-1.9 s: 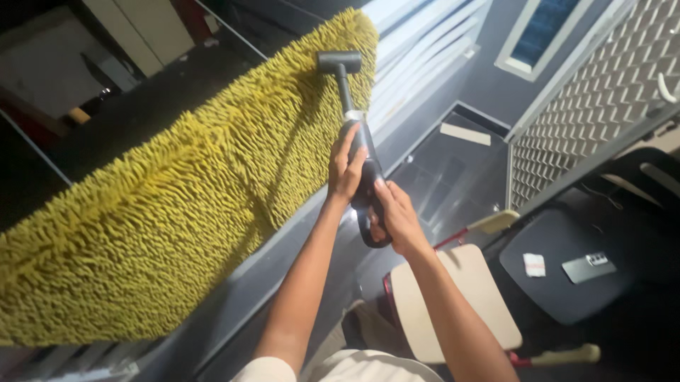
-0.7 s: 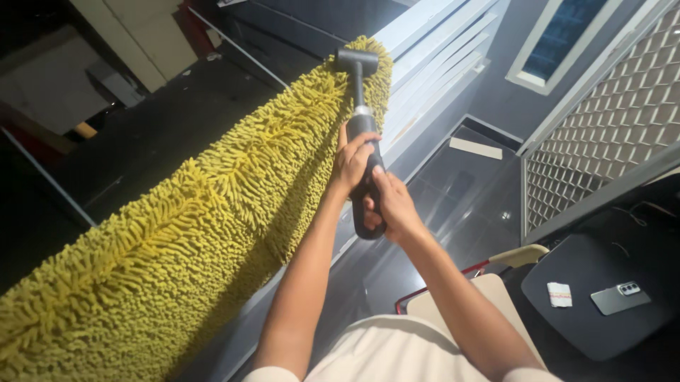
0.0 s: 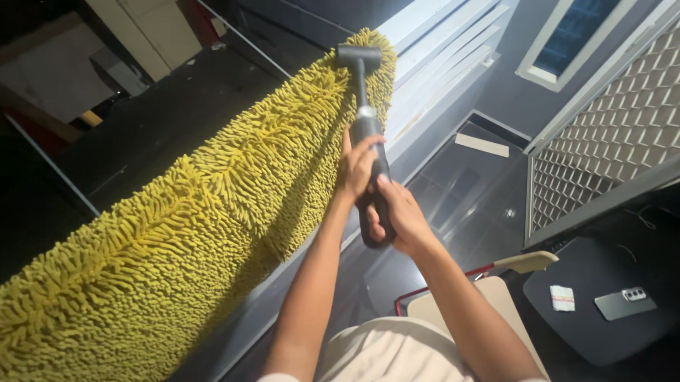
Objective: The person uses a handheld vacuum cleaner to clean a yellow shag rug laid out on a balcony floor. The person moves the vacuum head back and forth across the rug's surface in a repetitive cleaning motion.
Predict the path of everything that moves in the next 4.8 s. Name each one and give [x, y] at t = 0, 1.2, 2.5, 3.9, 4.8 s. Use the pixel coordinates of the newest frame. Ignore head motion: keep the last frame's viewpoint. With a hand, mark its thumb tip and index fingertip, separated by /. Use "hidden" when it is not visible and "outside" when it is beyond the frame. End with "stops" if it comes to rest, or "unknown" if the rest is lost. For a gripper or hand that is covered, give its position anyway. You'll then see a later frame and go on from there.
black handheld vacuum cleaner: [369, 145] [383, 157] [377, 139] [377, 138] [377, 122]
left hand: [371, 153]/[383, 143] [381, 164]/[396, 158] [388, 137]/[393, 147] [392, 143]/[392, 150] [388, 126]/[393, 137]
right hand: [383, 178]/[372, 191] [394, 188]/[383, 203] [395, 154]/[383, 171] [394, 158]/[384, 175] [393, 143]/[381, 159]

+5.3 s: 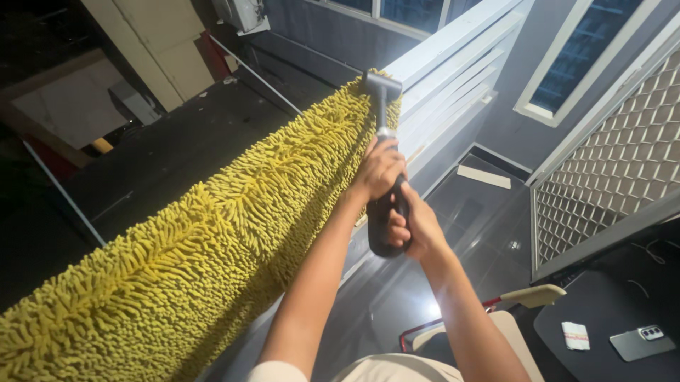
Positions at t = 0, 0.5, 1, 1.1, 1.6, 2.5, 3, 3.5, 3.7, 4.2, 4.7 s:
black handheld vacuum cleaner: [386, 162] [383, 179] [383, 187] [382, 174] [382, 188] [378, 178] [384, 173] [374, 188] [374, 212] [371, 221] [371, 213]
left hand: [400, 165]/[402, 176] [396, 181]/[401, 194] [394, 192]/[400, 204] [394, 178]/[398, 189] [396, 192]/[399, 205] [388, 182]/[393, 193] [398, 181]/[399, 190] [390, 197]/[396, 210] [388, 222]/[394, 235] [388, 231]/[393, 242] [389, 223]/[394, 236]
right hand: [407, 184]/[393, 199] [404, 204]/[392, 220] [403, 217]/[390, 233] [402, 200]/[389, 217] [406, 217]/[392, 234] [397, 204]/[385, 221] [406, 196]/[391, 218] [396, 217]/[385, 237] [398, 243]/[388, 264] [395, 253]/[388, 276] [397, 246]/[388, 268]

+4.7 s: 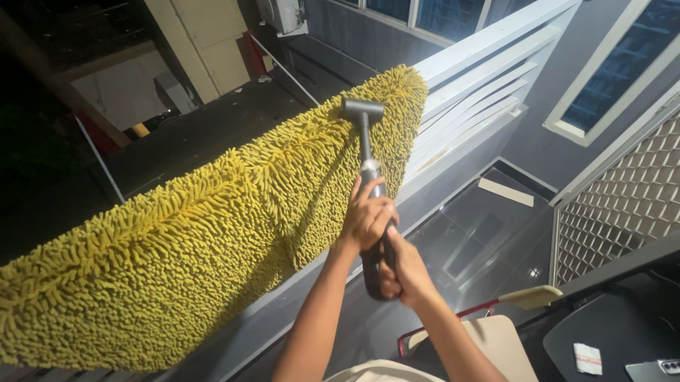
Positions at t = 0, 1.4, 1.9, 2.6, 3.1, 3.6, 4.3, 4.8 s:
black handheld vacuum cleaner: [373, 195] [371, 207] [371, 199] [368, 192] [361, 194] [363, 205] [361, 186] [348, 184]
left hand: [390, 206]/[394, 221] [383, 215]/[390, 229] [388, 205]/[393, 219] [374, 194]/[389, 209] [367, 192]/[383, 206] [372, 208]/[387, 222] [370, 187]/[384, 201] [357, 185]/[371, 198]
right hand: [395, 229]/[384, 249] [389, 239]/[380, 261] [397, 229]/[388, 253] [383, 227]/[370, 242] [374, 223]/[365, 239] [382, 235]/[372, 255] [378, 212]/[369, 232] [363, 211]/[355, 229]

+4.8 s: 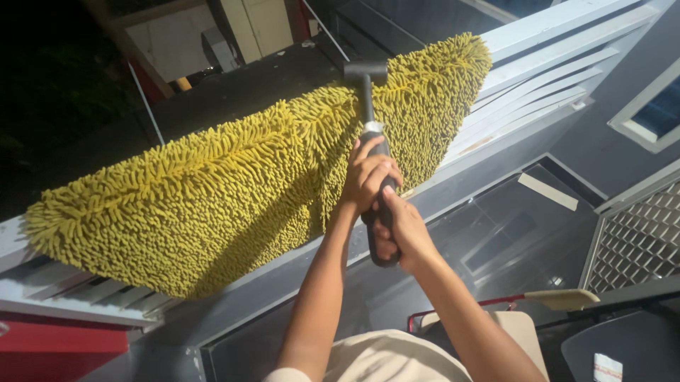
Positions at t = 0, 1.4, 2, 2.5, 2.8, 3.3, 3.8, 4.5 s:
black handheld vacuum cleaner: [377, 160] [377, 206] [378, 198] [370, 198] [366, 184] [365, 191] [379, 185] [381, 194]
left hand: [385, 163]/[398, 178] [390, 212]/[403, 227] [390, 202]/[402, 219] [378, 201]/[391, 217] [374, 182]/[388, 198] [372, 190]/[388, 207] [387, 185]/[401, 203] [390, 196]/[401, 214]
right hand: [388, 189]/[377, 207] [400, 241]/[386, 262] [398, 231]/[386, 253] [386, 230]/[374, 251] [383, 213]/[371, 233] [383, 224]/[372, 244] [393, 216]/[380, 236] [394, 228]/[379, 245]

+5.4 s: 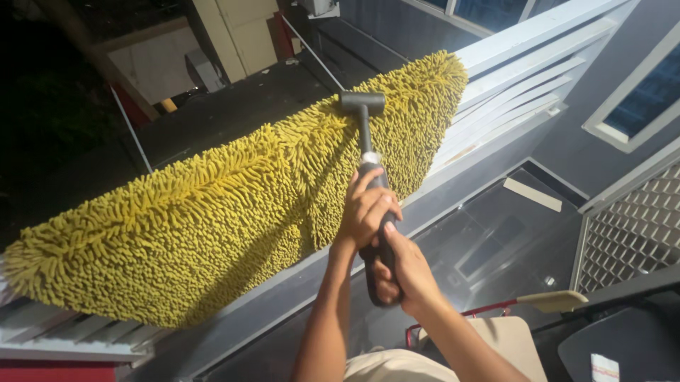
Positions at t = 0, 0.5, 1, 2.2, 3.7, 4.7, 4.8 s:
black handheld vacuum cleaner: [375, 195] [379, 194] [383, 181] [386, 195] [394, 182] [394, 183] [396, 174]
left hand: [384, 197]/[398, 212] [388, 194]/[400, 211] [392, 181]/[403, 198] [396, 192]/[405, 213] [409, 183]/[415, 197] [406, 182]/[413, 201] [408, 172]/[415, 188]
right hand: [391, 225]/[376, 244] [396, 223]/[381, 242] [399, 207]/[384, 225] [402, 223]/[385, 239] [412, 203]/[396, 219] [410, 207]/[394, 225] [412, 196]/[395, 213]

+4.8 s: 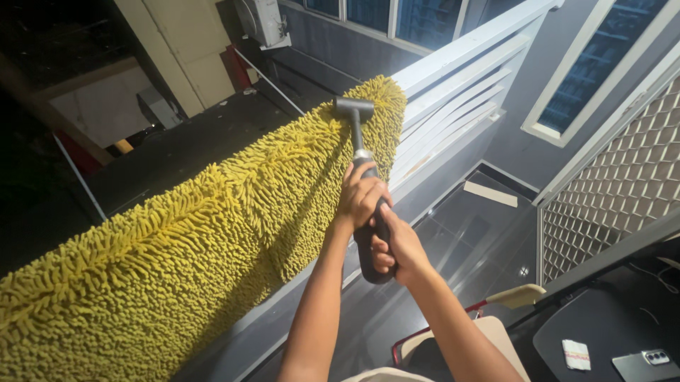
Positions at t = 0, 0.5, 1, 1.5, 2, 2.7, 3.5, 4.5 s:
black handheld vacuum cleaner: [369, 187] [371, 184] [374, 178] [376, 189] [382, 183] [384, 169] [385, 188] [394, 161]
left hand: [379, 184]/[388, 198] [382, 181]/[391, 196] [386, 177]/[392, 191] [392, 192]/[393, 199] [395, 183]/[400, 198] [395, 168]/[402, 185] [399, 193]/[404, 210] [407, 162]/[411, 174]
right hand: [386, 206]/[372, 224] [389, 201]/[377, 218] [392, 195]/[378, 212] [395, 203]/[382, 222] [401, 203]/[387, 220] [403, 189]/[389, 206] [405, 214]/[391, 231] [412, 178]/[397, 195]

